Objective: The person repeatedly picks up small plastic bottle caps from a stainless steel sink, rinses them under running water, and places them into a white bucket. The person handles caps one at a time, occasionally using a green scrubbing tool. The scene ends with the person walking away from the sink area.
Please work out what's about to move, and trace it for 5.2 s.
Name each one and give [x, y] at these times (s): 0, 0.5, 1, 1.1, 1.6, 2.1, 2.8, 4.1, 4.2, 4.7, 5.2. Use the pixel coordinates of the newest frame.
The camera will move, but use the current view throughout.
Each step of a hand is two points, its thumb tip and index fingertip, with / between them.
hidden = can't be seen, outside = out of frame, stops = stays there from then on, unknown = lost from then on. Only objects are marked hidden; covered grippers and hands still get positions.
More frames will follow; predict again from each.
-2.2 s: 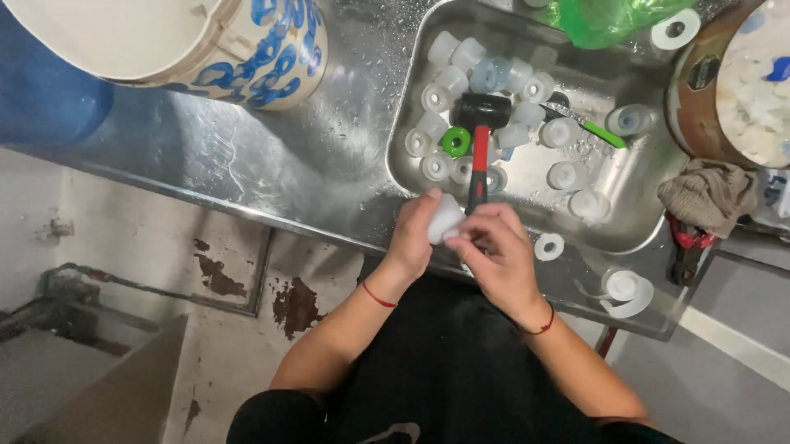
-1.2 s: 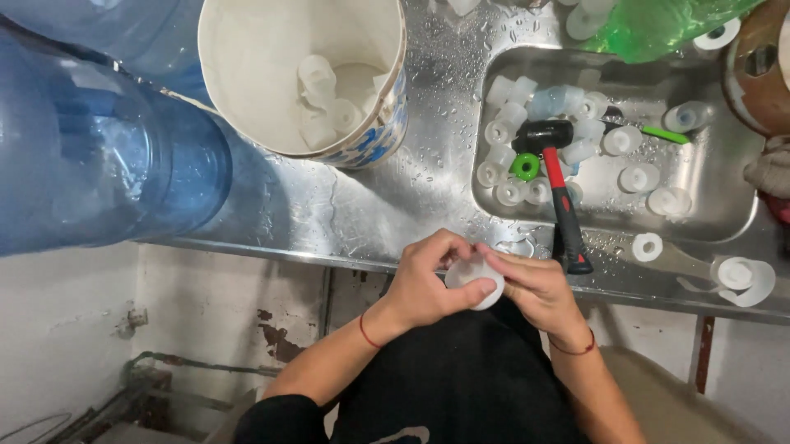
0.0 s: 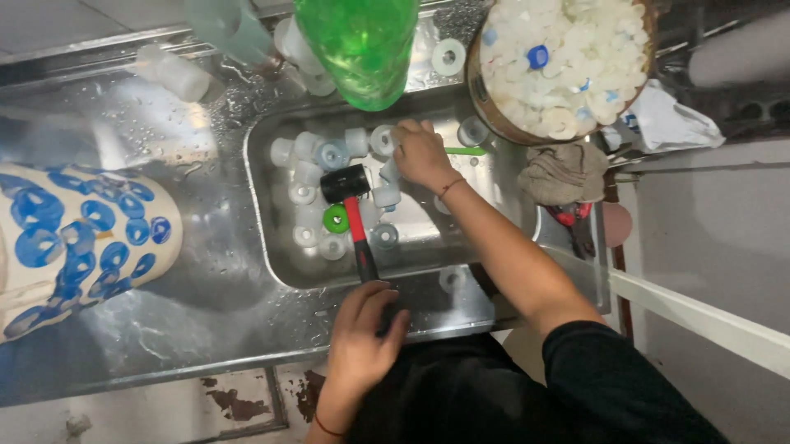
translucent white bottle cap: [385, 139] [419, 278] [335, 302] [331, 304] [245, 357] [58, 426] hidden hidden hidden hidden hidden
translucent white bottle cap: [357, 142] [357, 142] [357, 142] [357, 142] [357, 142] [357, 142] [357, 142] [312, 289] [308, 291] [230, 356] [210, 373]
small white plastic plug: hidden hidden [508, 153] [409, 260] hidden hidden hidden hidden hidden hidden hidden
small white plastic plug: hidden hidden hidden hidden hidden hidden hidden hidden hidden [278, 349] [291, 326]
left hand: [403, 313]/[394, 296] [445, 291]/[421, 258] [323, 291]/[349, 295] [320, 289]/[351, 295] [253, 320]/[282, 327] [104, 423]/[66, 385] [320, 189]/[314, 173] [284, 269]/[335, 254] [285, 268]/[333, 260] [245, 318]/[269, 323] [212, 335]/[247, 333]
right hand: [403, 149]/[397, 143] [572, 50]/[572, 35] [498, 148]/[510, 132] [405, 258]/[404, 248] [235, 374]/[231, 332] [194, 370]/[196, 322] [400, 363]/[397, 349] [498, 146]/[489, 133] [464, 190]/[457, 178] [271, 356]/[281, 315] [293, 326]/[296, 310]

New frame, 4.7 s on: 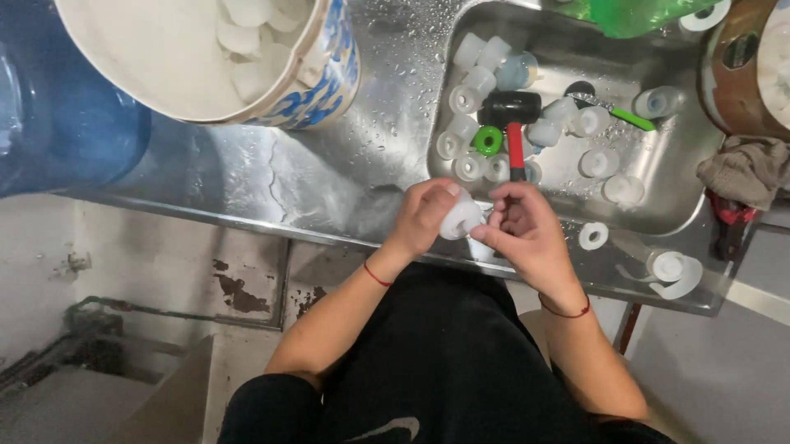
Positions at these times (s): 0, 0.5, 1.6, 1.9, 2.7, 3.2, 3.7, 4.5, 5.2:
translucent white bottle cap: [459, 216] [412, 227] [576, 212] [582, 191] [413, 234] [353, 236] [257, 32] hidden hidden
translucent blue bottle cap: [517, 70] [517, 70] [517, 70] [517, 70] [517, 70] [517, 70] [517, 70] [547, 108] [577, 195]
small white plastic plug: [479, 229] [488, 214] hidden hidden hidden hidden hidden hidden hidden
left hand: [459, 188]/[464, 204] [406, 196]/[425, 208] [560, 211]/[539, 192] [557, 188]/[544, 175] [434, 198]/[437, 222] [380, 209]/[365, 215] [399, 97]/[361, 75] [555, 132]/[548, 122] [599, 195]/[593, 187]
right hand: [473, 233]/[492, 198] [491, 214]/[498, 200] outside [768, 100]/outside [419, 242]/[423, 193] [374, 235]/[384, 192] [529, 256]/[530, 238] outside outside

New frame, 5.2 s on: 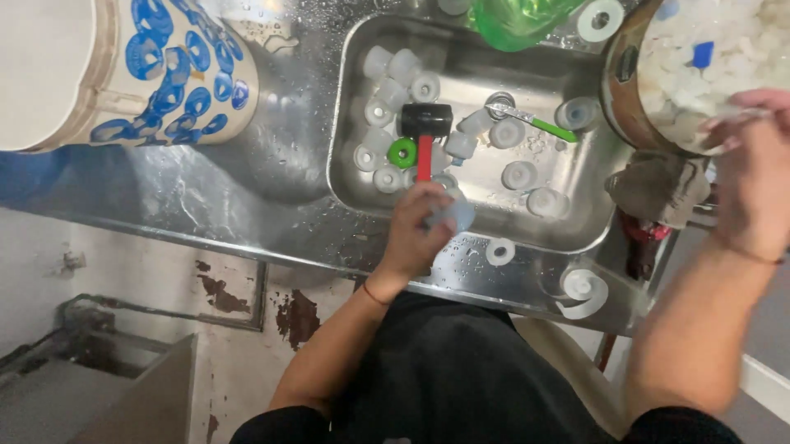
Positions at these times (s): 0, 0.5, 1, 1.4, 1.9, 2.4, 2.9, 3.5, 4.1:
translucent blue bottle cap: [452, 216] [519, 220] [483, 227] [549, 192] [563, 168] stops
translucent white bottle cap: [425, 88] [425, 88] [425, 88] [425, 88] [428, 84] [432, 80] [435, 76] [353, 215] [225, 235]
left hand: [453, 218]/[455, 209] [528, 191]/[529, 220] [487, 199]/[488, 228] [573, 186]/[547, 195] [436, 93]/[423, 89] [442, 102]/[429, 100] [438, 91]/[444, 96] [359, 178]/[368, 189] [248, 203]/[265, 221]
right hand: [723, 122]/[723, 107] [517, 230]/[542, 208] [484, 229]/[489, 215] [557, 237]/[580, 211] [635, 304]/[638, 290] [728, 32]/[730, 8] [683, 165]/[696, 156] [359, 230]/[377, 213] [207, 246]/[208, 220]

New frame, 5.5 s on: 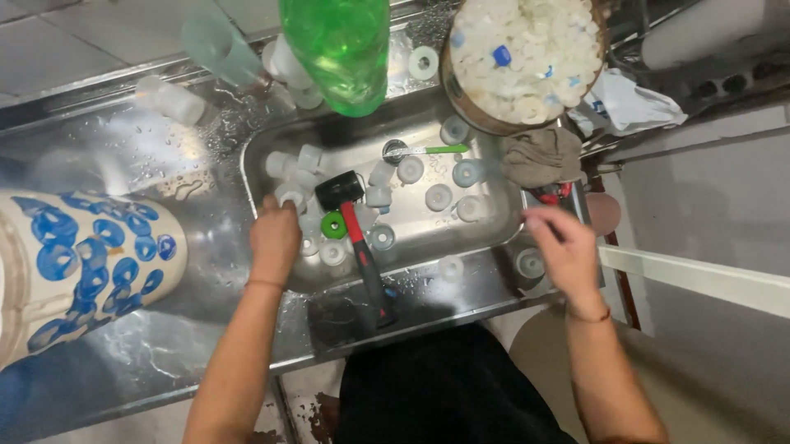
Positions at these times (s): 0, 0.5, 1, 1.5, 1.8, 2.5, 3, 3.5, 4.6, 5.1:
translucent white bottle cap: [290, 197] [434, 214] [433, 231] [424, 236] [416, 243] [403, 248] [348, 279] [44, 393] hidden hidden
translucent white bottle cap: [302, 179] [302, 179] [302, 179] [302, 179] [302, 179] [302, 179] [302, 179] [302, 179] [302, 190] [312, 288]
left hand: [293, 221]/[290, 216] [415, 193]/[447, 205] [419, 209]/[440, 217] [408, 217]/[425, 223] [402, 225]/[417, 227] [382, 220]/[414, 237] [343, 256]/[365, 262] [57, 389]/[25, 391] [293, 186]/[296, 177] [313, 288]/[304, 268]
right hand: [530, 218]/[520, 213] [532, 47]/[534, 43] [518, 85]/[517, 64] [566, 54]/[566, 43] [542, 30]/[539, 22] [468, 167]/[462, 162] [338, 305]/[332, 269] [279, 337]/[267, 308] [520, 251]/[515, 238] [497, 2]/outside

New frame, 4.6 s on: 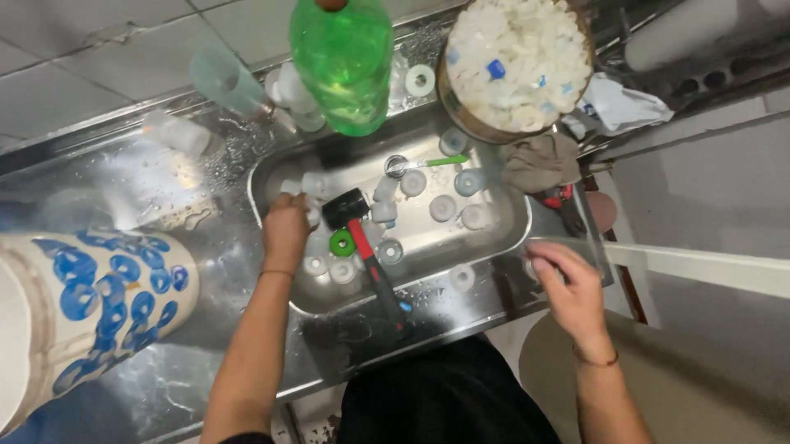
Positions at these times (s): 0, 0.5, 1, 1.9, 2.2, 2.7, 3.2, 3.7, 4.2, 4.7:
translucent white bottle cap: [309, 212] [329, 309] [378, 302] [338, 340] [275, 384] outside hidden hidden hidden hidden
translucent white bottle cap: [314, 184] [314, 184] [314, 184] [314, 184] [314, 184] [314, 184] [314, 184] [328, 200] [347, 222] [363, 268]
left hand: [301, 209]/[303, 200] [330, 309]/[320, 290] [367, 309]/[367, 283] [331, 316]/[338, 338] [272, 359]/[286, 380] outside outside [313, 199]/[321, 174] [351, 233]/[340, 216] [368, 286]/[346, 266]
right hand: [534, 257]/[528, 246] [488, 23]/[473, 11] [484, 28]/[480, 16] [330, 365]/[328, 319] [253, 409]/[243, 378] [294, 369]/[285, 345] [414, 361]/[409, 348] [520, 296]/[514, 283] [512, 37]/[503, 20] [488, 37]/[479, 24]

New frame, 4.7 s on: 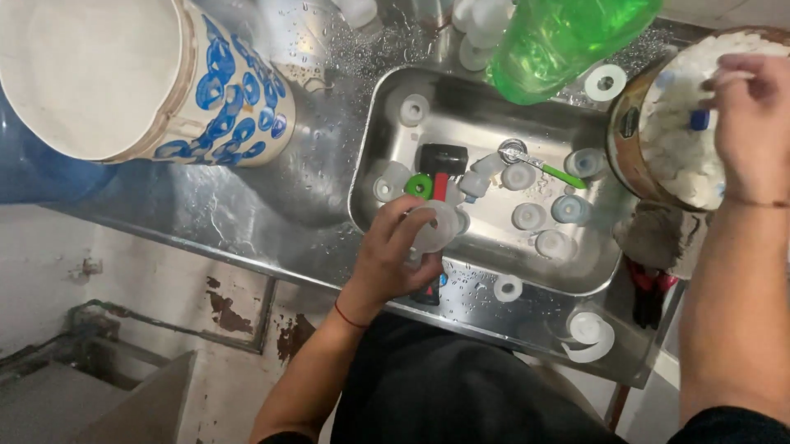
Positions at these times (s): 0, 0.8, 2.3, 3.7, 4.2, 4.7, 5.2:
translucent white bottle cap: [433, 226] [382, 243] [152, 67] [152, 67] [152, 67] [152, 67] hidden
translucent white bottle cap: [413, 110] [413, 110] [413, 110] [447, 228] [376, 253] [243, 233] hidden
left hand: [433, 245]/[432, 215] [369, 225]/[379, 247] [408, 156]/[409, 140] [437, 200]/[462, 222] [384, 220]/[396, 245] [245, 221]/[263, 235] [61, 146]/[28, 101]
right hand: [713, 85]/[715, 66] [353, 266]/[356, 262] [469, 361]/[472, 345] [536, 226]/[538, 217] [360, 262]/[375, 224] [233, 247]/[232, 224] [420, 320]/[426, 303]

